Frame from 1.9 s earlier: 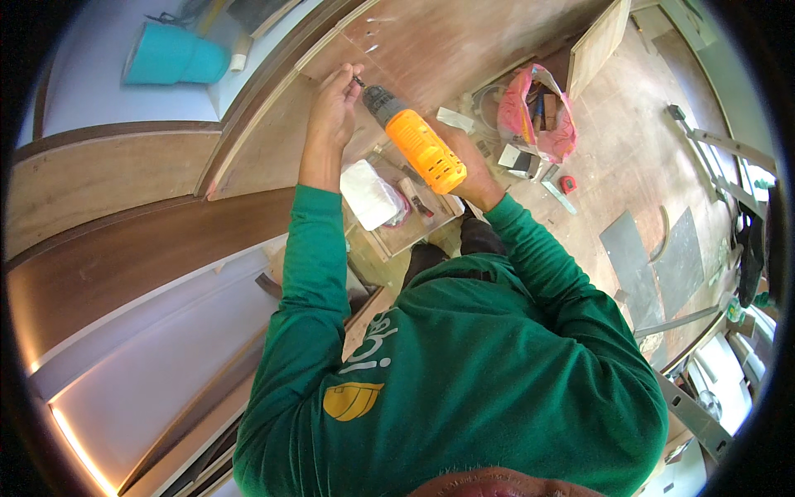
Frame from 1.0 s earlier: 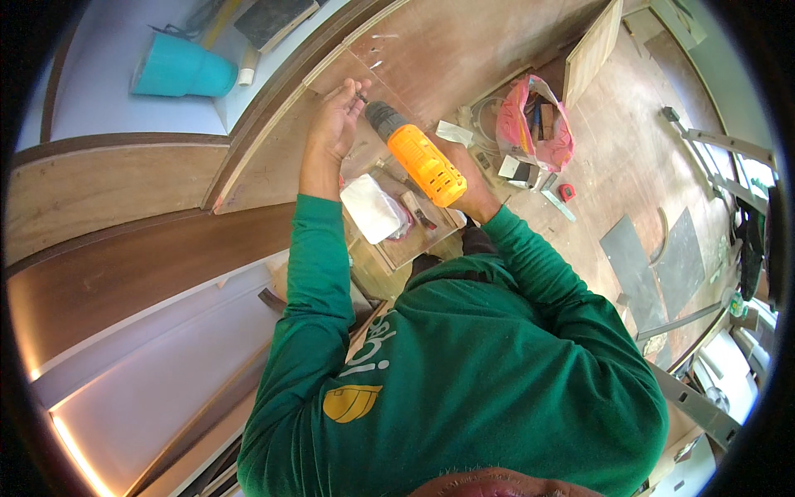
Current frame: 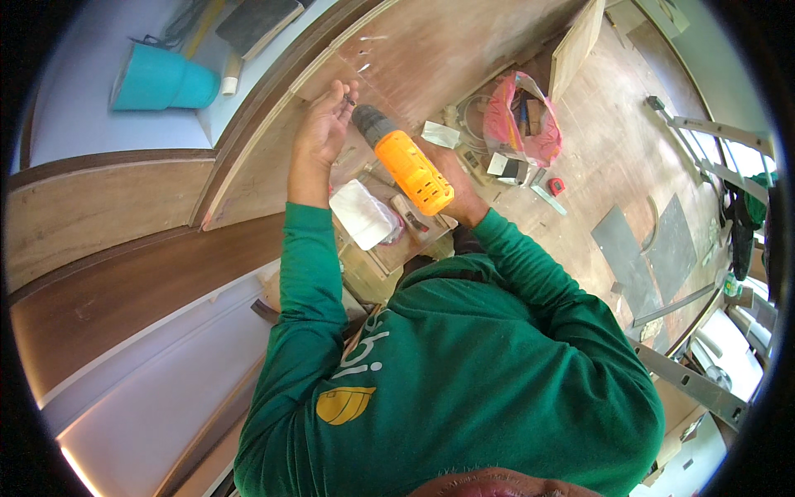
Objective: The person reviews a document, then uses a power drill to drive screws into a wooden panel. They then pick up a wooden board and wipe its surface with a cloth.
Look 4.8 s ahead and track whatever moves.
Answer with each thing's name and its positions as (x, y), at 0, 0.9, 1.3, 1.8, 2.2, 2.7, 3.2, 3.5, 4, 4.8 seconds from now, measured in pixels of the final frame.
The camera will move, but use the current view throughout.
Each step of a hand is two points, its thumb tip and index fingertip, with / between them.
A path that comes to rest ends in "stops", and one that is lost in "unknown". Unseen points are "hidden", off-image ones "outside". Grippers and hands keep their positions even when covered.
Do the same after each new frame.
orange cordless drill: (406, 163) (423, 188) (395, 140) (395, 138) (387, 144) (387, 147) (386, 148) (387, 147) (383, 148) (392, 143)
left hand: (334, 82)/(343, 87) (345, 89)/(305, 98) (346, 91)/(305, 97) (321, 100)/(278, 102) (323, 68)/(288, 44) (316, 53)/(294, 37) (315, 51)/(293, 34) (314, 51)/(291, 36) (316, 54)/(291, 37) (360, 140)/(350, 141)
right hand: (399, 184)/(402, 153) (422, 184)/(422, 160) (398, 154)/(400, 119) (394, 145)/(396, 115) (385, 147)/(389, 117) (386, 144)/(391, 118) (385, 145)/(390, 121) (385, 146)/(390, 121) (383, 148)/(386, 120) (389, 150)/(394, 118)

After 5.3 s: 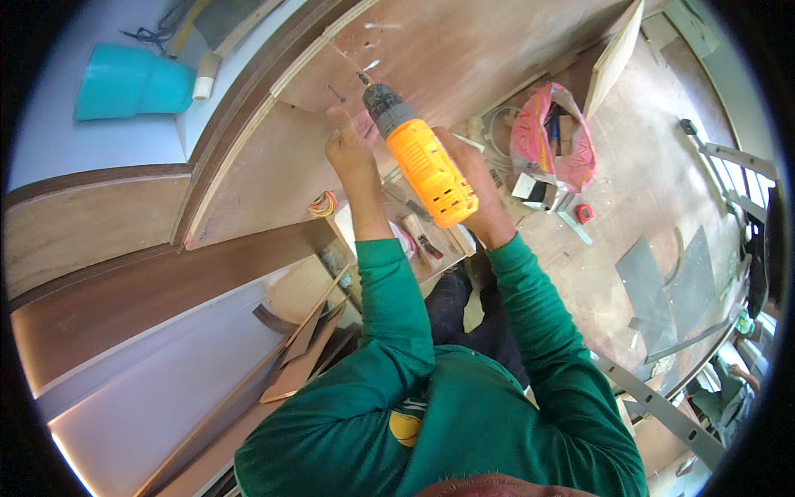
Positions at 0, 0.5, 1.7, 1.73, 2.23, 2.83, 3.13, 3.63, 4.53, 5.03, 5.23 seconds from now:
orange cordless drill: (422, 159) (441, 191) (435, 182) (432, 179) (378, 127) (393, 135) (448, 156) outside (480, 44) (527, 270) (528, 274)
left hand: (332, 106)/(363, 113) (335, 98)/(367, 105) (336, 98)/(365, 102) (335, 98)/(364, 101) (344, 101)/(373, 105) (341, 99)/(375, 103) (343, 97)/(376, 109) (356, 91)/(384, 106) (346, 92)/(375, 105) (306, 98)/(336, 111) (302, 95)/(332, 111)
right hand: (419, 173)/(422, 141) (422, 216)/(428, 183) (415, 208)/(419, 168) (413, 206)/(417, 166) (371, 168)/(373, 117) (381, 174)/(382, 126) (415, 191)/(416, 160) (325, 54)/(338, 28) (433, 127)/(444, 122) (509, 281)/(507, 273) (512, 283)/(509, 276)

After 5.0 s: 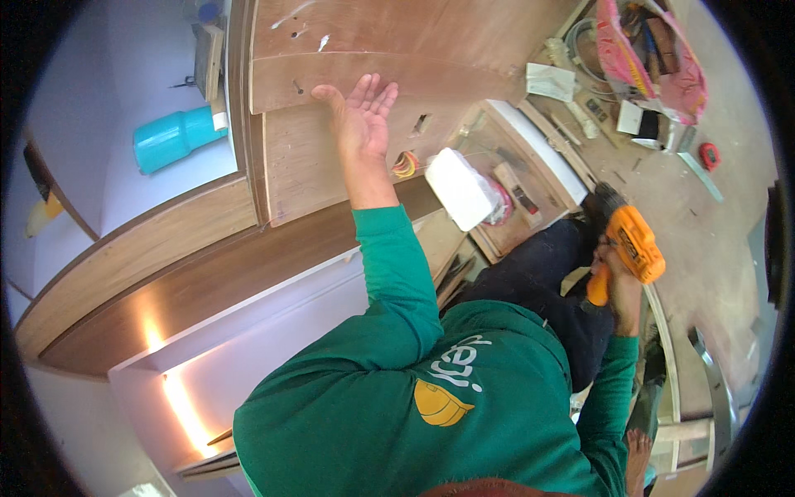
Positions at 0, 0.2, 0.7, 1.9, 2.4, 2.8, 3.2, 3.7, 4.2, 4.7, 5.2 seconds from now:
orange cordless drill: (629, 236) (636, 241) (629, 241) (599, 218) (597, 216) (593, 215) (595, 219) (601, 221) (597, 213) (588, 211) (537, 204)
left hand: (315, 87)/(369, 80) (309, 87)/(364, 82) (305, 88)/(360, 86) (281, 83)/(298, 72) (282, 82)/(298, 74) (283, 81)/(299, 74) (284, 78)/(300, 72) (284, 77)/(301, 71) (292, 83)/(306, 72) (312, 71)/(295, 105) (317, 71)/(277, 104)
right hand: (604, 249)/(604, 238) (614, 251)/(614, 241) (608, 253)/(608, 240) (570, 230)/(573, 213) (569, 229)/(571, 212) (564, 230)/(566, 213) (565, 231)/(569, 213) (571, 232)/(574, 216) (565, 227)/(568, 209) (557, 224)/(559, 207) (518, 206)/(520, 175)

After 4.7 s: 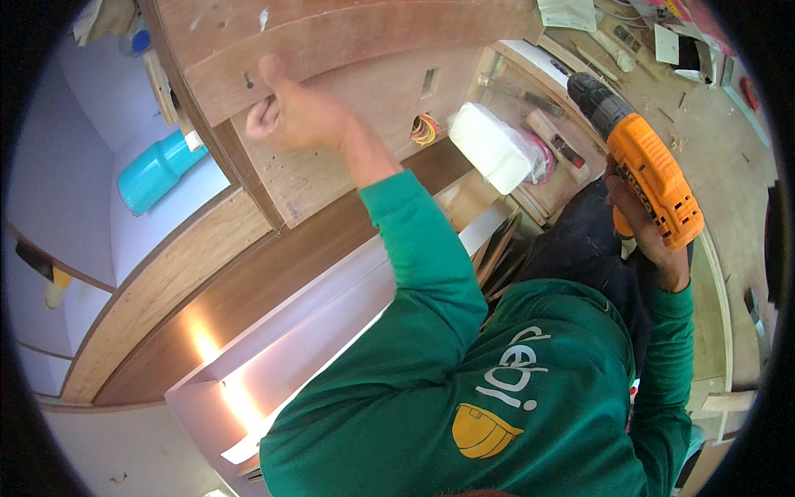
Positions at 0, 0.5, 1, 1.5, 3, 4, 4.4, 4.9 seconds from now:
orange cordless drill: (646, 166) (588, 168) (413, 136) (401, 133) (413, 147) (413, 137) (407, 140) (399, 137)
left hand: (268, 59)/(266, 101) (276, 57)/(246, 107) (281, 51)/(259, 95) (279, 53)/(262, 95) (287, 59)/(271, 91) (308, 39)/(297, 78) (357, 41)/(341, 68) (347, 51)/(329, 74)
right hand: (612, 187)/(610, 163) (564, 174)/(560, 131) (401, 178)/(387, 124) (391, 172)/(381, 124) (413, 135)/(399, 97) (413, 118)/(394, 81) (407, 122)/(395, 82) (402, 117)/(387, 83)

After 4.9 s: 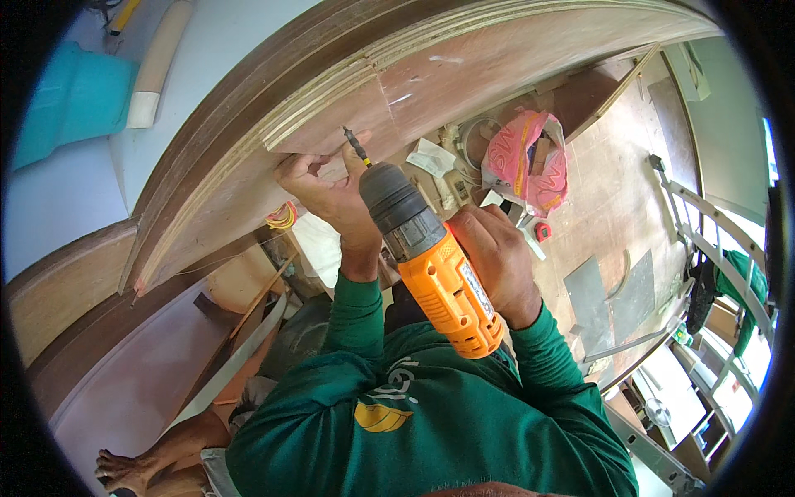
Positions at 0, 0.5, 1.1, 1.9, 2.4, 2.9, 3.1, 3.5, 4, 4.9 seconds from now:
orange cordless drill: (437, 271) (430, 243) (526, 327) (517, 389) (503, 387) (476, 351) (480, 351) (482, 345) (489, 346) (490, 334)
left hand: (350, 142)/(319, 149) (357, 131)/(320, 142) (358, 134)/(330, 138) (406, 172)/(400, 171) (387, 157)/(396, 150) (374, 157)/(383, 153) (370, 156)/(373, 153) (486, 197)/(482, 190) (493, 198)/(489, 194) (449, 239)/(448, 232)
right hand: (437, 257)/(450, 236) (445, 231)/(455, 211) (515, 339)/(527, 323) (506, 394)/(514, 388) (489, 391)/(497, 383) (465, 357)/(461, 351) (469, 357)/(464, 353) (472, 350)/(467, 347) (478, 351)/(473, 348) (475, 341)/(472, 336)

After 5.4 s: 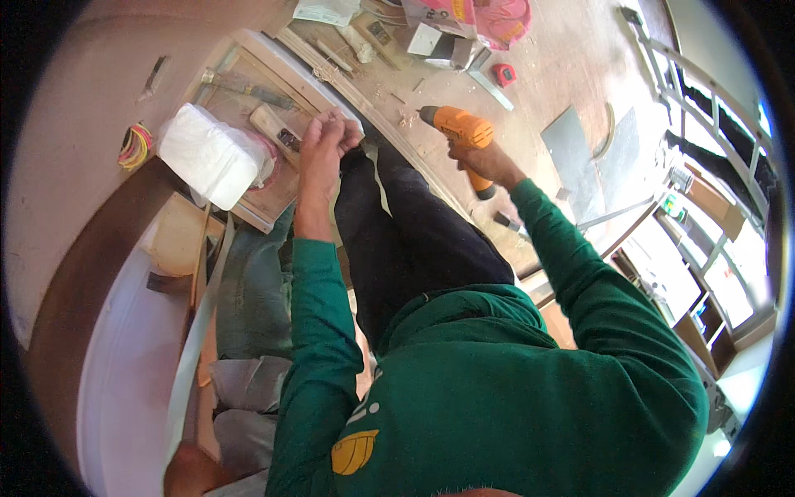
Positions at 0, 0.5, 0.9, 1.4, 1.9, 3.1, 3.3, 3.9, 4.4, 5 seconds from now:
orange cordless drill: (460, 128) (489, 116) (477, 106) (504, 114) (508, 108) (516, 112) (516, 111) (511, 103) (459, 103) (457, 113)
small dark screw: (388, 115) (401, 138) (414, 93) (414, 86) (414, 79) hidden hidden (407, 50) (380, 86) (377, 98)
left hand: (338, 119)/(341, 110) (397, 146)/(405, 134) (414, 114)/(413, 105) (387, 89)/(376, 92) (421, 83)/(409, 80) (408, 75)/(397, 75) (401, 76)/(392, 76) (410, 50)/(403, 45) (367, 94)/(368, 75) (361, 96)/(364, 84)
right hand: (452, 154)/(452, 143) (500, 130)/(498, 119) (490, 120)/(475, 104) (511, 128)/(501, 113) (514, 120)/(500, 103) (518, 127)/(511, 114) (519, 125)/(512, 111) (511, 121)/(505, 105) (466, 115)/(451, 94) (460, 122)/(448, 105)

